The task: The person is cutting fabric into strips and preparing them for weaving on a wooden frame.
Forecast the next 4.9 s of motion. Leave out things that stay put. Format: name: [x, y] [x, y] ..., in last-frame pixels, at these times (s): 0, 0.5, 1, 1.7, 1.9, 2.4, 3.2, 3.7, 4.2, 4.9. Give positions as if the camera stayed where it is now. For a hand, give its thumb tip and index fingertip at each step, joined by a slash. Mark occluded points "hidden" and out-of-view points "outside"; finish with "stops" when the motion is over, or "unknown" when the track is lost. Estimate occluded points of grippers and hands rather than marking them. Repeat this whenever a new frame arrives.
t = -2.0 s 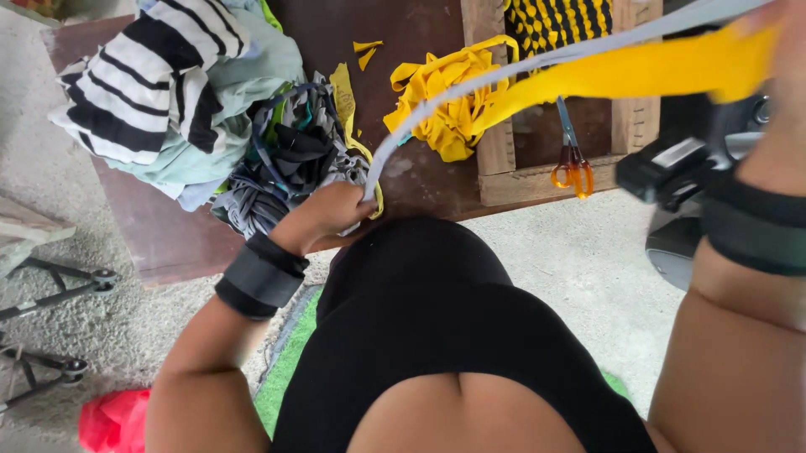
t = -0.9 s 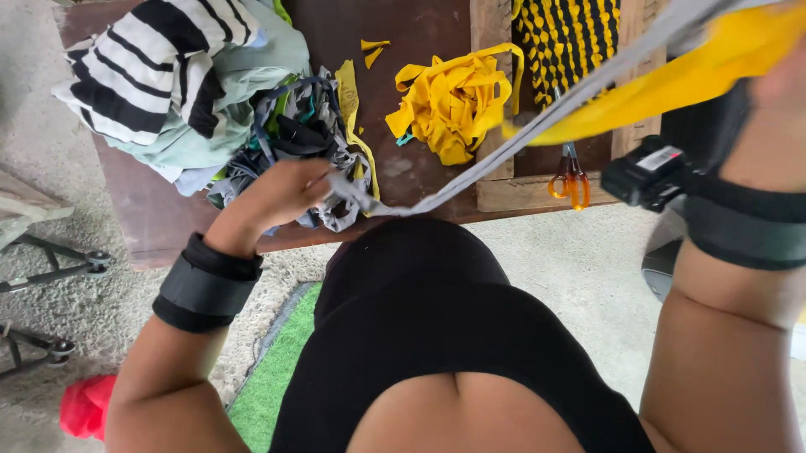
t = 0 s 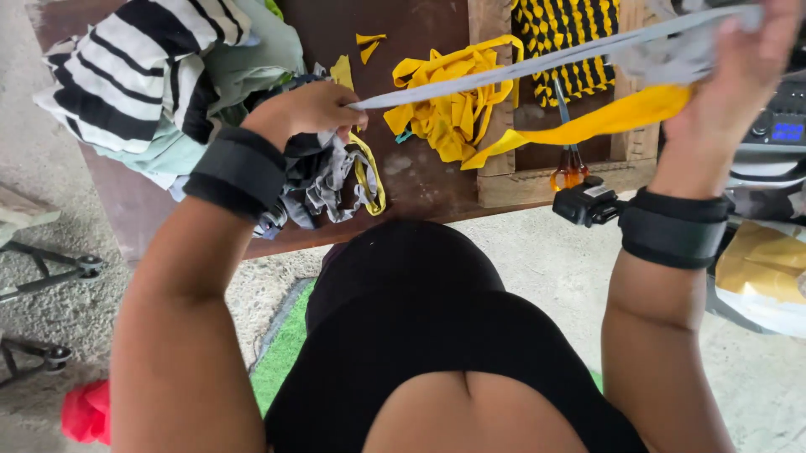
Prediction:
long grey fabric strip: [642, 50] [484, 125] [637, 59] [475, 116] [602, 81] [508, 111] [698, 47] [461, 88] [640, 36] [482, 117]
bunch of golden yellow fabric strips: [453, 101] [472, 78] [449, 99] [444, 87] [447, 97] [442, 100] [453, 101] [456, 149] [452, 98] [466, 94]
left hand: [368, 117]/[366, 125] [456, 116]/[453, 87] [316, 212]/[318, 212] [384, 168]/[394, 133] [312, 185]/[316, 170] [365, 179]/[378, 176] [294, 199]/[299, 194] [453, 112]/[468, 104] [341, 163]/[346, 157] [461, 110]/[478, 63]
right hand: [714, 31]/outside [518, 102]/[512, 71] [722, 25]/[729, 7] [519, 94]/[518, 64] [715, 58]/[708, 33] [554, 105]/[552, 31] [801, 27]/outside [481, 110]/[467, 45] [772, 4]/outside [509, 82]/[505, 43]

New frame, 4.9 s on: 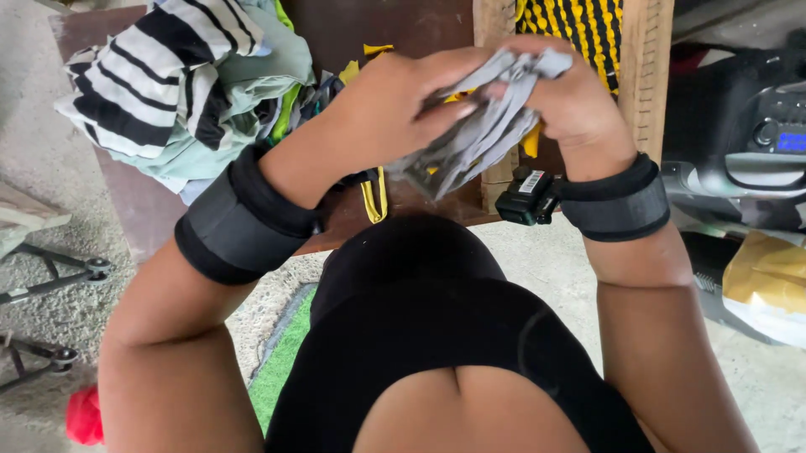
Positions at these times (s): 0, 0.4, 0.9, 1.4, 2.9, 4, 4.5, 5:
long grey fabric strip: [485, 120] [675, 18] [475, 119] [670, 19] [378, 121] [239, 184] [227, 190] [297, 200]
bunch of golden yellow fabric strips: [469, 98] [457, 106] [511, 155] [450, 107] [449, 120] [459, 104] [440, 91] [459, 82]
pale yellow fabric strip: [374, 191] [374, 191] [374, 191] [374, 191] [374, 191] [374, 191] [374, 191] [354, 109]
left hand: [464, 113]/[481, 67] [312, 168]/[306, 170] [490, 99]/[488, 96] [320, 156]/[323, 150] [403, 133]/[397, 80] [291, 194]/[263, 170] [268, 205]/[244, 187] [336, 235]/[330, 196]
right hand: [512, 85]/[507, 46] outside [492, 108]/[487, 64] outside [470, 128]/[456, 74] [441, 123]/[428, 114] [452, 110]/[445, 86] [387, 142]/[387, 143]

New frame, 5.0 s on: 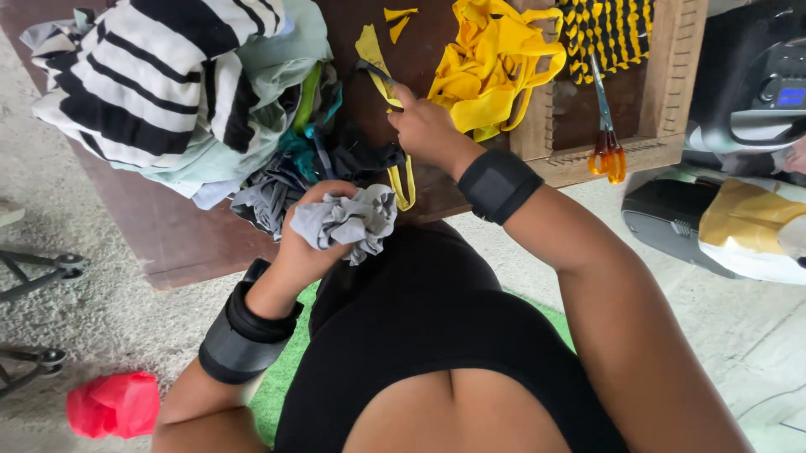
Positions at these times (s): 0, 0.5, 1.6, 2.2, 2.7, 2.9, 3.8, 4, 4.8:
long grey fabric strip: [346, 220] [348, 154] [434, 211] stops
bunch of golden yellow fabric strips: [491, 69] [491, 69] [475, 97] [474, 79] [487, 75] [466, 88] [485, 76] [488, 70] [495, 68]
pale yellow fabric strip: [390, 107] [435, 156] [439, 159] [415, 147] [434, 134] [438, 134] [445, 121] [448, 129] [464, 140]
left hand: [358, 236]/[352, 195] [340, 165]/[331, 109] [434, 126]/[448, 137] [401, 116]/[421, 122] [405, 102]/[429, 105] [419, 81]/[438, 85] [424, 96]/[427, 89] [431, 111]/[434, 104] [426, 119]/[423, 109]
right hand: [397, 127]/[396, 127] [458, 126]/[446, 115] [486, 99]/[476, 76] [450, 126]/[443, 108] [435, 92]/[423, 75] [445, 70]/[446, 52] [452, 94]/[443, 72] [449, 104]/[431, 78] [454, 130]/[457, 99]

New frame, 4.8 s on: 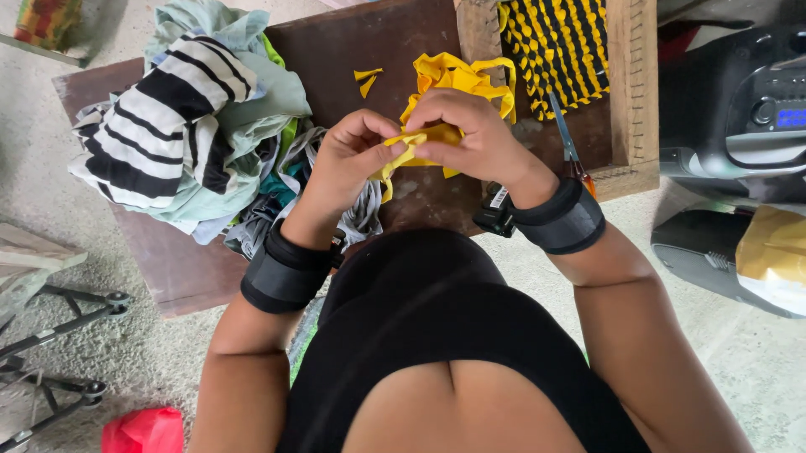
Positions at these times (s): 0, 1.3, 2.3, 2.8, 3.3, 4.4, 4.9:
bunch of golden yellow fabric strips: [453, 98] [445, 105] [448, 109] [439, 108] [446, 108] [441, 105] [446, 114]
pale yellow fabric strip: [395, 159] [385, 136] [383, 185] [386, 184] [399, 148] hidden [449, 114]
left hand: [397, 148]/[392, 139] [388, 113]/[375, 110] [401, 158]/[399, 147] [412, 153]/[415, 144] [417, 144]/[419, 116] [411, 134]/[416, 110] [427, 126]/[438, 107]
right hand: [416, 154]/[414, 127] [414, 136]/[409, 109] [418, 135]/[416, 134] [417, 149]/[412, 138] [425, 144]/[425, 136] [424, 128]/[427, 121] [453, 120]/[453, 113]

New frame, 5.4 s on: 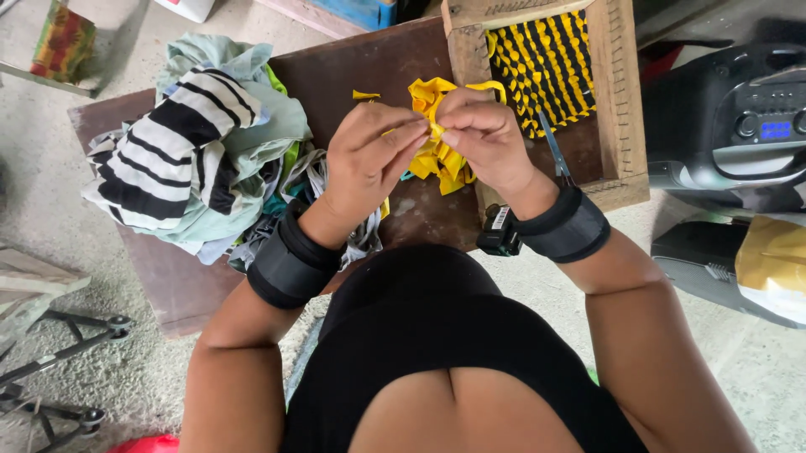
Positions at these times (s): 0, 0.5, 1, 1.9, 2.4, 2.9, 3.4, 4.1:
bunch of golden yellow fabric strips: [441, 128] [441, 119] [442, 123] [443, 117] [449, 114] stops
pale yellow fabric strip: [428, 131] [419, 137] [415, 141] [411, 168] [420, 173] [425, 180] [406, 167] [404, 160]
left hand: [423, 137]/[421, 125] [416, 142]/[418, 121] [420, 141]/[419, 125] [411, 149]/[410, 143] [422, 169]/[418, 158] [424, 171]/[426, 161] [409, 158]/[404, 151] [423, 177]/[418, 156]
right hand: [444, 138]/[442, 131] [430, 134]/[432, 128] [437, 131]/[443, 132] [440, 170]/[445, 163] [435, 184]/[444, 178] [435, 178]/[438, 158] [433, 180]/[442, 173] [434, 181]/[431, 163]

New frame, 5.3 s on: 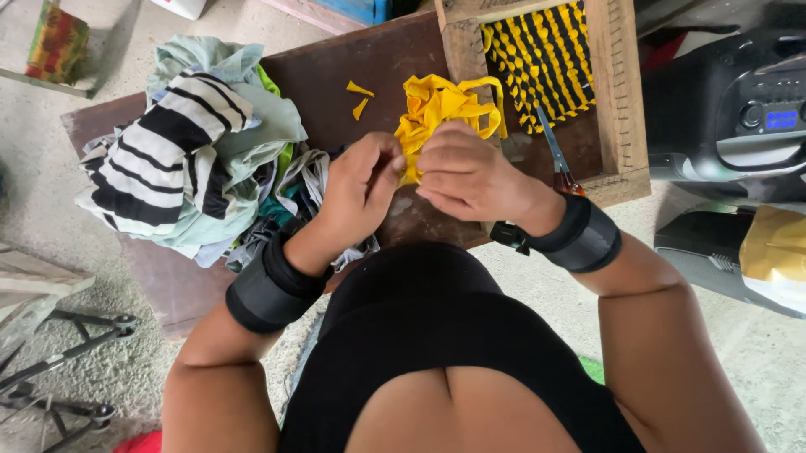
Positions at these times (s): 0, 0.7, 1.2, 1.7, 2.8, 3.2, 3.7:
bunch of golden yellow fabric strips: [441, 118] [438, 125] [440, 132] [436, 130] [448, 133] [446, 127] [453, 128]
pale yellow fabric strip: [403, 170] [425, 216] [416, 233] [425, 233] [424, 216] [393, 195] [393, 169]
orange-handled scissors: [559, 161] [559, 161] [559, 161] [559, 161] [559, 161] [561, 163] [617, 127]
left hand: [397, 165]/[395, 160] [422, 231]/[409, 228] [418, 233]/[405, 218] [414, 232]/[410, 221] [414, 222]/[412, 212] [393, 185]/[398, 191] [385, 168]/[385, 180]
right hand: [418, 196]/[429, 188] [433, 225]/[447, 215] [448, 235]/[458, 216] [442, 220]/[432, 209] [519, 163]/[516, 152] [559, 198]/[571, 179] [606, 182]/[613, 156]

